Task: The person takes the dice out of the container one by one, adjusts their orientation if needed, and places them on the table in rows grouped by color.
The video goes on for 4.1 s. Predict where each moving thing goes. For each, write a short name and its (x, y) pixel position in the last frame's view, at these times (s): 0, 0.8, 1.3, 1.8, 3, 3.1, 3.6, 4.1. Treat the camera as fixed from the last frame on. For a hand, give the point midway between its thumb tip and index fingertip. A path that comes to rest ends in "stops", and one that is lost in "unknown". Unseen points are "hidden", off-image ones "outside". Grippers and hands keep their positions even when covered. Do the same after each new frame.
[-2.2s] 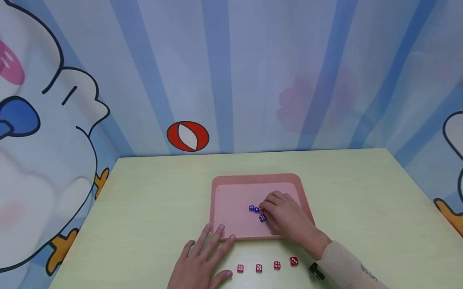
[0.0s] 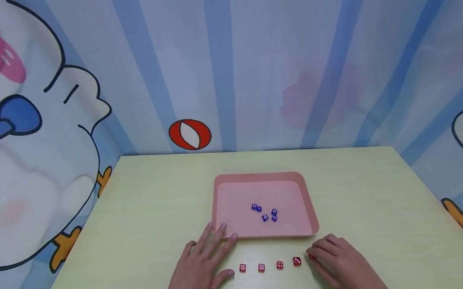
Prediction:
blue die: (265, 217) (265, 217) (265, 217) (265, 217) (265, 219) (265, 219) (262, 223) (258, 228)
right hand: (300, 253) (295, 248) (271, 236) (262, 219) (259, 214) (259, 213) (258, 212) (253, 222)

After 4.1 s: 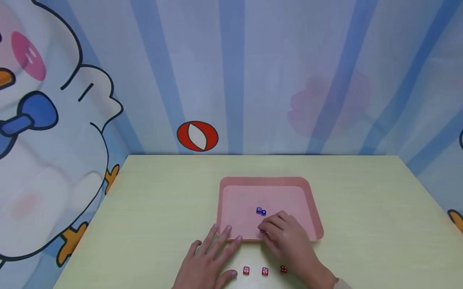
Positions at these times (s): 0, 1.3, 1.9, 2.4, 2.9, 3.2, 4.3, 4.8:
blue die: (263, 231) hidden hidden (244, 288) stops
right hand: (257, 225) (234, 285) (236, 270) (245, 249) (266, 223) (275, 210) (276, 214) (277, 214)

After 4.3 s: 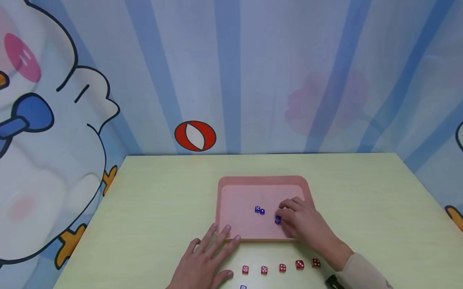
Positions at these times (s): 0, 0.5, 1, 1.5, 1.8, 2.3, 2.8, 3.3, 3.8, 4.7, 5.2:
blue die: (279, 217) (282, 217) (281, 213) (278, 223) (277, 229) (275, 237) (270, 249) (266, 263) (262, 276) (263, 286) (263, 284)
right hand: (275, 212) (276, 213) (275, 210) (273, 219) (271, 225) (269, 233) (265, 243) (261, 255) (257, 266) (256, 280) (256, 280)

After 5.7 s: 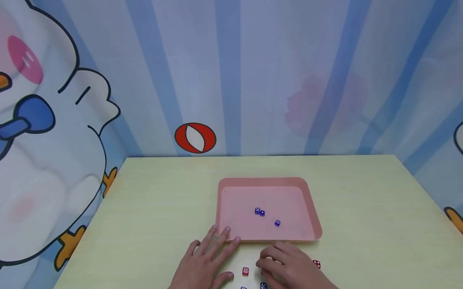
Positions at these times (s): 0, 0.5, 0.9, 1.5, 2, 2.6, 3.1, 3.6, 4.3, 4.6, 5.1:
blue die: (278, 223) (278, 223) (278, 223) (278, 223) (278, 223) (277, 223) (279, 223) (279, 223) (277, 220) (276, 223) (276, 234)
right hand: (256, 261) (261, 247) (269, 233) (270, 223) (272, 219) (270, 218) (271, 219) (272, 220) (270, 217) (269, 220) (270, 230)

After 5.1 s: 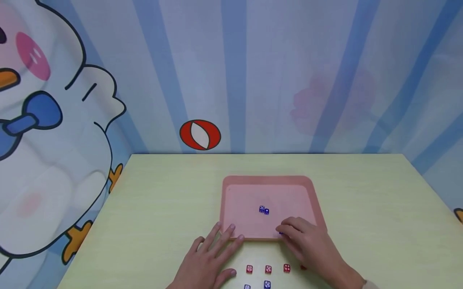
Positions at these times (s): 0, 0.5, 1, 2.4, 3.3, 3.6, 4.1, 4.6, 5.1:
blue die: (281, 233) hidden hidden (287, 284) stops
right hand: (274, 229) (274, 238) (276, 257) (276, 279) (269, 241) (269, 228) (268, 213) (265, 212) (264, 212)

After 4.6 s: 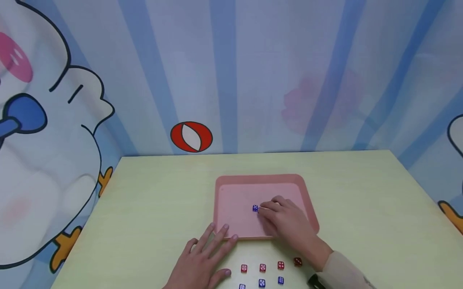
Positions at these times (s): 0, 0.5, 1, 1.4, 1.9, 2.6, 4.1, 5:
blue die: (260, 210) hidden hidden hidden hidden hidden (301, 279) hidden
right hand: (258, 211) (257, 211) (258, 212) (259, 211) (261, 217) (272, 227) (288, 268) (273, 251)

